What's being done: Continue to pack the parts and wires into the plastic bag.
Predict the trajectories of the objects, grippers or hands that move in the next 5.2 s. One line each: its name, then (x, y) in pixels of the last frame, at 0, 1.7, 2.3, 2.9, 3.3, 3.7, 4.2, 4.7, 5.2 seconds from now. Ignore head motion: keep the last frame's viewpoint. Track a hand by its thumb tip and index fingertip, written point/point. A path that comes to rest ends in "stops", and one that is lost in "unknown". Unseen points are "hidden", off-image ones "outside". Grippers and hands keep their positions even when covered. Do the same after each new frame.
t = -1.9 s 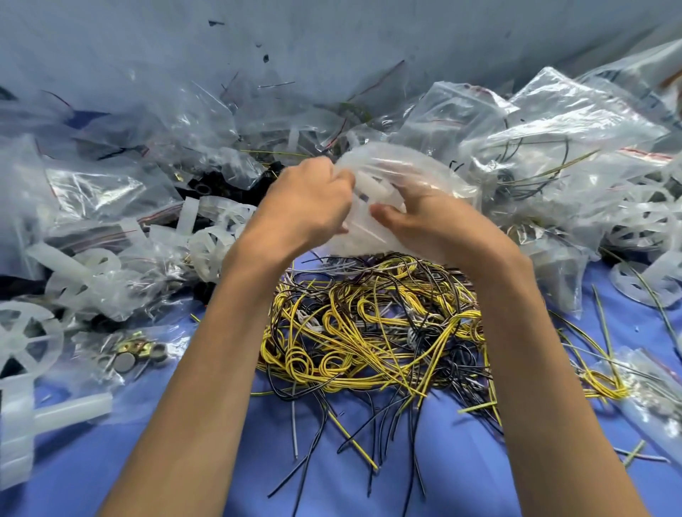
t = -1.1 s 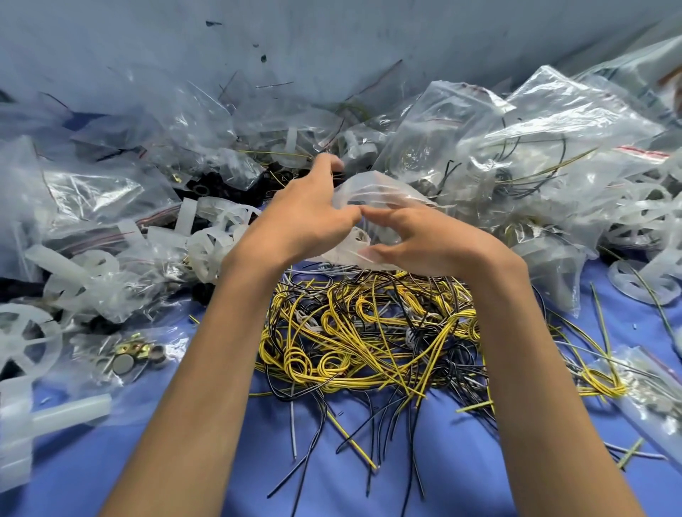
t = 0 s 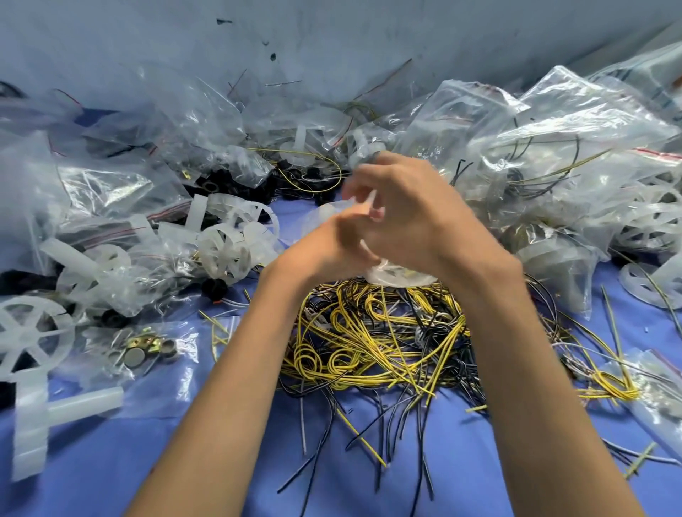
clear plastic bag with white parts: (378, 261) (394, 240) (393, 229) (386, 216) (367, 215) (356, 210) (372, 208) stops
small black plastic part: hidden (377, 204) (391, 226) (379, 231) (371, 234) hidden hidden hidden hidden
knotted yellow wire bundle: (377, 304) (377, 304) (377, 304) (377, 304) (377, 304) (377, 304) (377, 304) (381, 310) (398, 270)
left hand: (370, 251)/(390, 230) (369, 236)/(387, 226) (375, 236)/(388, 183) (378, 234)/(385, 185) (354, 215)/(358, 162) (340, 198)/(340, 151) (348, 209)/(341, 150) (347, 214)/(337, 134) (345, 213)/(337, 134)
right hand: (353, 215)/(338, 196) (377, 211)/(363, 189) (385, 224)/(378, 211) (379, 227)/(356, 193) (379, 202)/(371, 200) (368, 248)/(370, 250) (367, 324)/(354, 291) (367, 311)/(374, 296) (388, 274)/(396, 274)

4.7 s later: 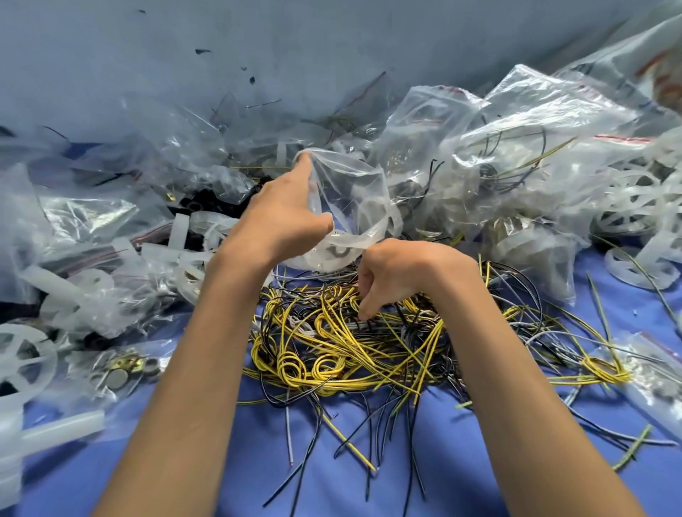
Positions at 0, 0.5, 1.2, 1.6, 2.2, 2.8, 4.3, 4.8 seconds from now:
clear plastic bag with white parts: (346, 213) (345, 210) (347, 222) (346, 225) (350, 218) (350, 216) (345, 230) (340, 220)
knotted yellow wire bundle: (364, 311) (371, 266) (373, 193) (362, 169) (395, 110) (415, 78) (358, 221) (354, 212)
left hand: (323, 218)/(308, 142) (320, 218)/(307, 142) (342, 203)/(343, 180) (347, 192)/(344, 184) (326, 160)/(320, 200) (339, 164)/(323, 206) (357, 211)/(354, 215) (331, 200)/(328, 202)
right hand: (352, 314)/(359, 299) (363, 272)/(372, 272) (373, 213)/(359, 177) (361, 196)/(337, 149) (390, 113)/(392, 132) (413, 66)/(417, 84) (352, 204)/(346, 207) (385, 234)/(353, 196)

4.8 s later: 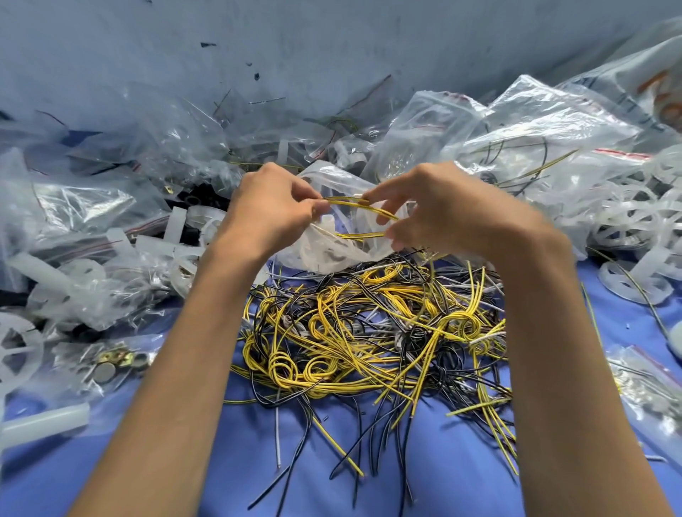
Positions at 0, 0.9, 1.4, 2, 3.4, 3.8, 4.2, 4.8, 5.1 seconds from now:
clear plastic bag with white parts: (339, 221) (334, 219) (330, 224) (306, 218) (331, 229) (348, 234) (353, 237) (350, 253) (345, 259)
knotted black wire bundle: hidden hidden hidden hidden (342, 243) (363, 193) (366, 177) (331, 202) (340, 209)
left hand: (331, 200)/(327, 202) (325, 206)/(334, 173) (318, 214)/(343, 190) (308, 187)/(318, 174) (337, 203)/(332, 232) (358, 190)/(340, 229) (341, 200)/(356, 236) (355, 223)/(361, 237) (327, 220)/(320, 231)
right hand: (384, 237)/(353, 197) (342, 217)/(325, 224) (341, 222)/(314, 212) (325, 194)/(314, 210) (355, 250)/(347, 236) (362, 189)/(347, 194) (359, 189)/(340, 166) (336, 186)/(311, 195) (318, 215)/(323, 230)

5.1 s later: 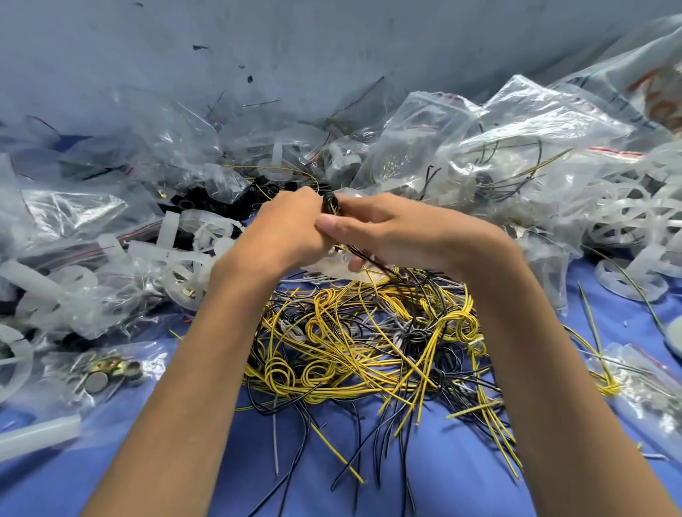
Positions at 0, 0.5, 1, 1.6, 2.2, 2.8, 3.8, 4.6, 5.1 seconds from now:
clear plastic bag with white parts: (341, 261) (331, 246) (335, 234) (351, 249) (356, 249) (343, 247) (346, 249) (335, 254) (312, 235)
knotted black wire bundle: (335, 211) (387, 277) (324, 252) (335, 275) (332, 270) (329, 245) hidden hidden hidden
left hand: (322, 222)/(315, 233) (314, 278)/(313, 207) (322, 276)/(333, 216) (328, 292)/(345, 221) (312, 278)/(331, 232) (313, 280)/(324, 227) (311, 282)/(329, 246) (319, 246)/(333, 214) (312, 223)/(324, 204)
right hand: (313, 218)/(318, 232) (392, 287)/(441, 297) (314, 257)/(321, 269) (320, 293)/(324, 273) (319, 227)/(317, 223) (313, 280)/(319, 267) (311, 268)/(316, 233) (317, 273)/(311, 277) (296, 308)/(312, 317)

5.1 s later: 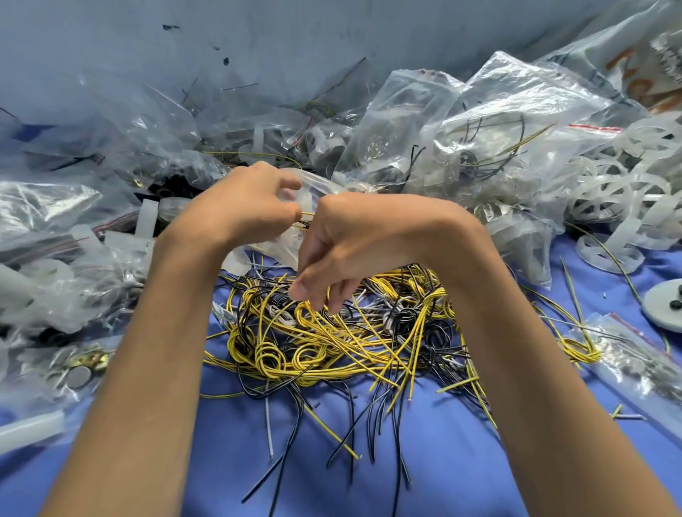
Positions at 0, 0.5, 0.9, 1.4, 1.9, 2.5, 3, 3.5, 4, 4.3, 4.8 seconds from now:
clear plastic bag with white parts: (298, 219) (310, 214) (315, 215) (318, 214) (319, 214) (317, 214) (312, 210) (321, 214) (321, 232) (332, 230) (326, 236)
knotted grey wire bundle: hidden (283, 313) (282, 312) (283, 316) (293, 319) (291, 322) (321, 264) (346, 247) (344, 201) (334, 175) (342, 201)
left hand: (297, 206)/(309, 186) (310, 196)/(302, 178) (313, 199)/(305, 181) (315, 200)/(308, 189) (313, 201)/(313, 184) (312, 200)/(310, 182) (311, 198)/(306, 182) (368, 216)/(319, 200) (321, 285)/(314, 216) (321, 287)/(316, 222) (322, 265)/(309, 226)
right hand: (284, 290)/(301, 300) (288, 315)/(278, 302) (279, 307)/(286, 295) (289, 306)/(277, 289) (309, 308)/(296, 299) (299, 313)/(295, 312) (303, 283)/(329, 275) (339, 248)/(322, 251) (334, 212)/(319, 199) (339, 172)/(328, 162) (324, 215)/(336, 224)

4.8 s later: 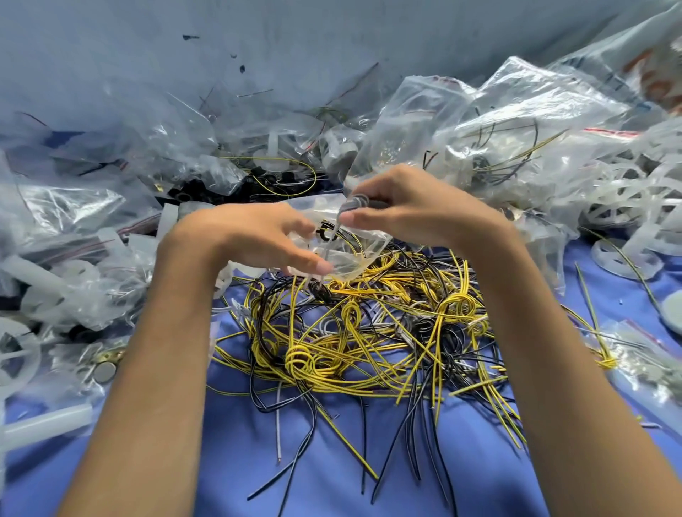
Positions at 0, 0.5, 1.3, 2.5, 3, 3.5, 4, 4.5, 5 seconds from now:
clear plastic bag with white parts: (339, 240) (335, 242) (329, 239) (332, 236) (344, 206) (353, 202) (331, 201) (370, 174) (366, 162)
knotted grey wire bundle: (355, 206) (353, 209) (363, 186) (344, 208) hidden hidden hidden hidden hidden
left hand: (335, 268)/(322, 229) (318, 291)/(322, 230) (300, 259)/(317, 227) (310, 236)/(333, 186) (324, 214)/(344, 164) (338, 196)/(363, 172) (314, 155)/(326, 138) (325, 231)/(322, 197) (269, 154)/(280, 150)
right hand: (337, 220)/(349, 228) (335, 218)/(356, 231) (348, 193)/(346, 211) (333, 221)/(339, 233) (327, 219)/(326, 210) (327, 196)/(313, 193) (361, 245)/(371, 233) (408, 133)/(402, 168) (415, 161)/(399, 164)

